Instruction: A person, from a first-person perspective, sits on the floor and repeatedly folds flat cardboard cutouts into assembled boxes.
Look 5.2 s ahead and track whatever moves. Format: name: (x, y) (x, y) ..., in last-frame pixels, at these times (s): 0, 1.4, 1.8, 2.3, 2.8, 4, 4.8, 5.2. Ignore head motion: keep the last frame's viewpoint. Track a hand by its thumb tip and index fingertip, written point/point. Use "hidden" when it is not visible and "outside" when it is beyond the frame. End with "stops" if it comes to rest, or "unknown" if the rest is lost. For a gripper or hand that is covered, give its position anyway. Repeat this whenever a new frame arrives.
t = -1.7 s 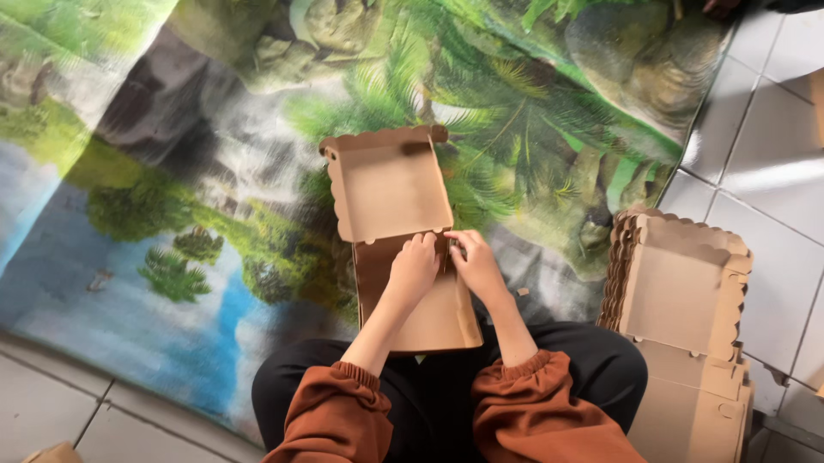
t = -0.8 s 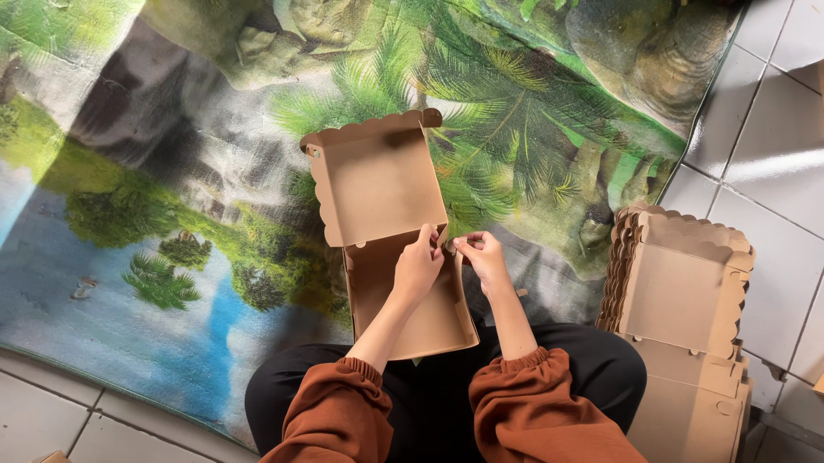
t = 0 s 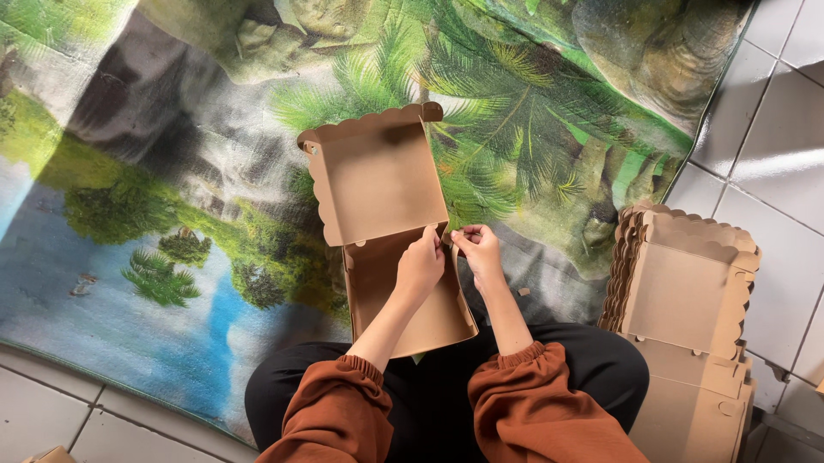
brown cardboard box with scalloped lid: (393, 235) (391, 236) (389, 236) (393, 235) (396, 241) (399, 228) (424, 275) (437, 329)
left hand: (437, 252)/(435, 247) (440, 241)/(436, 242) (440, 242)/(443, 243) (439, 263)/(434, 260) (436, 266)/(434, 259) (424, 274)/(430, 261) (447, 328)/(451, 316) (432, 425)/(444, 414)
right hand: (451, 232)/(462, 229) (449, 232)/(454, 230) (442, 239)/(454, 240) (447, 243)/(457, 246) (451, 248)/(457, 241) (460, 220)/(461, 213) (476, 229)/(483, 204) (544, 261)/(546, 245)

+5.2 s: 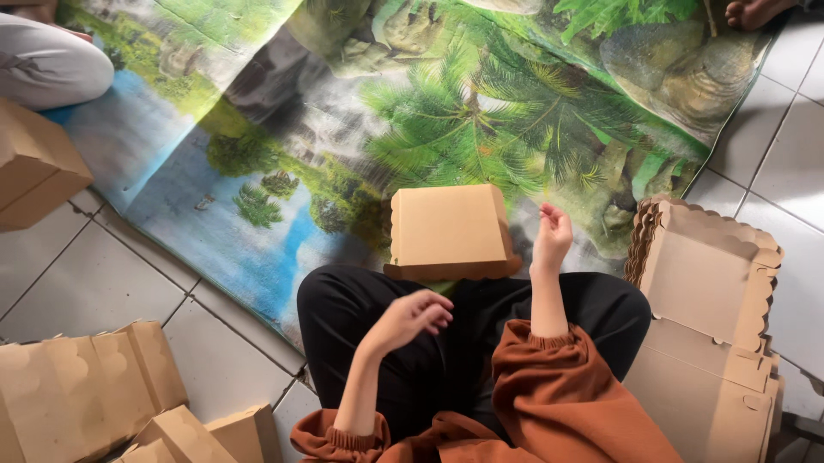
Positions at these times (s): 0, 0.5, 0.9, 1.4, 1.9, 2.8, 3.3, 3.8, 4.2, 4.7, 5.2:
brown cardboard box with scalloped lid: (451, 231) (432, 242) (427, 239) (455, 219) (464, 213) (457, 212) stops
left hand: (439, 307)/(449, 304) (394, 254)/(364, 240) (397, 272)/(369, 247) (447, 284)/(442, 265) (454, 277)/(450, 259) (447, 268)/(450, 272) (450, 272)/(453, 275) (448, 276)/(449, 277) (448, 280)/(448, 278) (445, 275)/(443, 281) (454, 278)/(445, 275)
right hand: (544, 220)/(546, 206) (423, 313)/(420, 303) (430, 280)/(444, 272) (477, 242)/(479, 229) (466, 267)/(472, 266) (459, 268)/(465, 269) (457, 273)/(462, 271) (457, 269)/(456, 265) (453, 266)/(451, 252) (449, 269)/(447, 259) (454, 268)/(452, 249)

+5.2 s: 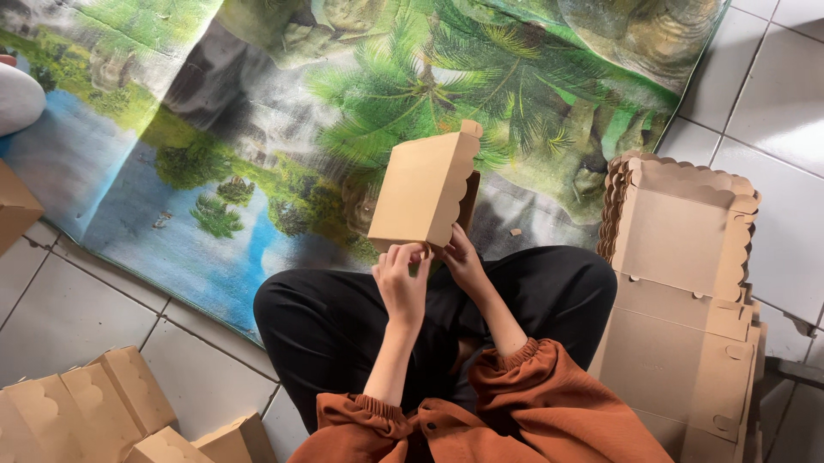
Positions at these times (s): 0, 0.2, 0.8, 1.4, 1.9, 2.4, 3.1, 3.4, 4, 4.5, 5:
left hand: (432, 256)/(421, 254) (432, 263)/(416, 267) (434, 254)/(429, 246) (436, 253)/(432, 248) (439, 256)/(440, 257) (435, 257)/(440, 262) (434, 254)/(434, 258) (442, 241)/(434, 242) (439, 242)/(433, 245) (431, 241)/(428, 247) (438, 247)/(436, 250)
right hand: (434, 245)/(430, 226) (433, 246)/(429, 233) (436, 254)/(428, 243) (437, 249)/(432, 243) (441, 247)/(437, 241) (440, 250)/(434, 245) (435, 250)/(441, 255) (439, 242)/(440, 245) stops

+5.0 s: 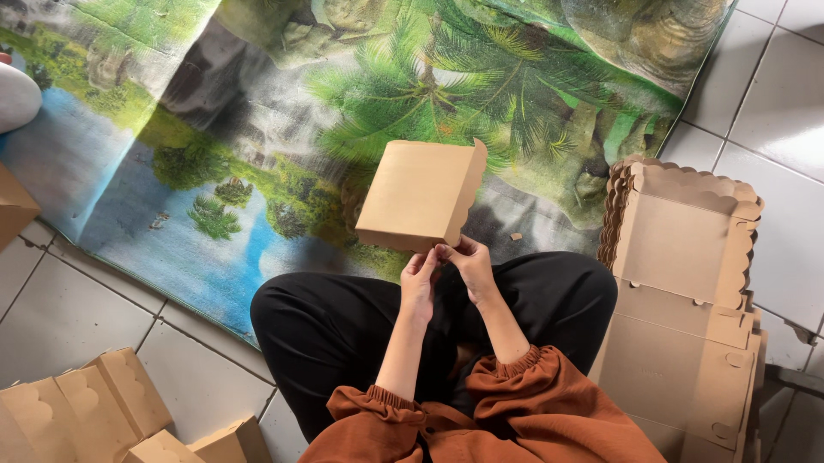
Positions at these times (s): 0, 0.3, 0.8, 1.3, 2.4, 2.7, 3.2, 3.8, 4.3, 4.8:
brown cardboard box with scalloped lid: (420, 193) (420, 193) (419, 192) (417, 192) (409, 211) (415, 210) (402, 200) stops
left hand: (438, 249)/(436, 252) (435, 247)/(433, 249) (434, 246)/(434, 253) (432, 246)/(434, 254) (394, 269)/(399, 269) (394, 268)/(397, 267) (321, 209)/(345, 199) (444, 240)/(434, 245) (439, 257)/(428, 257) (429, 259)/(419, 262)
right hand: (432, 244)/(439, 246) (429, 246)/(436, 245) (430, 250)/(443, 232) (430, 250)/(441, 237) (488, 199)/(472, 205) (493, 195)/(489, 200) (456, 218)/(459, 218) (436, 224)/(439, 228) (445, 220)/(451, 230) (444, 224)/(452, 234)

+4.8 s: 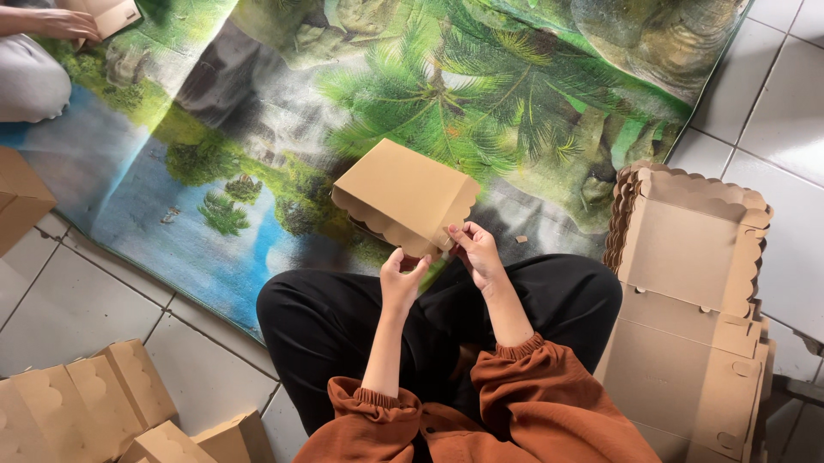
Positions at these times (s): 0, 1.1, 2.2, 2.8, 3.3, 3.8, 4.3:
left hand: (433, 259)/(423, 261) (426, 244)/(419, 242) (425, 246)/(419, 245) (423, 250)/(420, 251) (425, 253)/(422, 251) (426, 251)/(425, 250) (428, 260)/(433, 250)
right hand: (449, 225)/(456, 235) (437, 248)/(437, 235) (438, 239)/(437, 239) (433, 243)/(434, 242) (432, 243)/(434, 245) (434, 245)/(432, 246) (441, 240)/(440, 242)

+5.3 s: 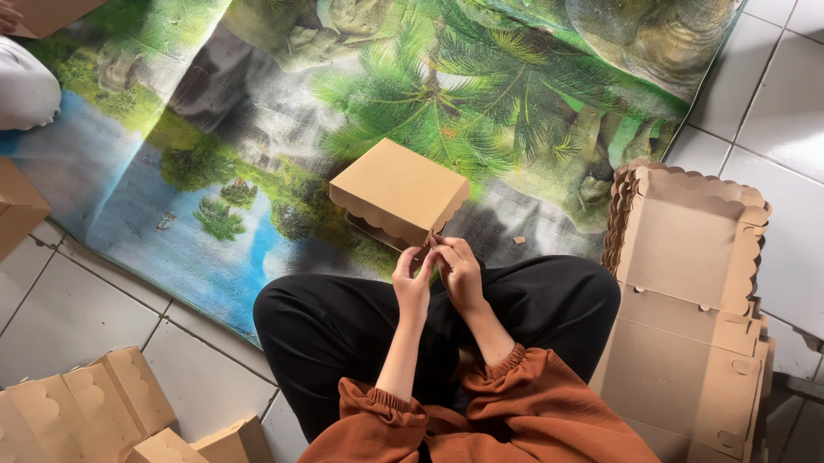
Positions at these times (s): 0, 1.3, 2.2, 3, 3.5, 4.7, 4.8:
brown cardboard box with scalloped lid: (398, 194) (410, 200) (414, 200) (417, 198) (418, 195) (419, 186) (418, 186)
left hand: (434, 255)/(426, 246) (349, 226)/(339, 240) (363, 210)/(353, 209) (366, 218)/(362, 188) (385, 248)/(369, 194) (372, 219)/(368, 189) (372, 219)/(369, 188)
right hand: (433, 247)/(430, 247) (440, 246)/(449, 242) (440, 264)/(448, 221) (441, 263)/(445, 221) (460, 245)/(455, 205) (451, 159)/(465, 140) (450, 167)/(465, 146)

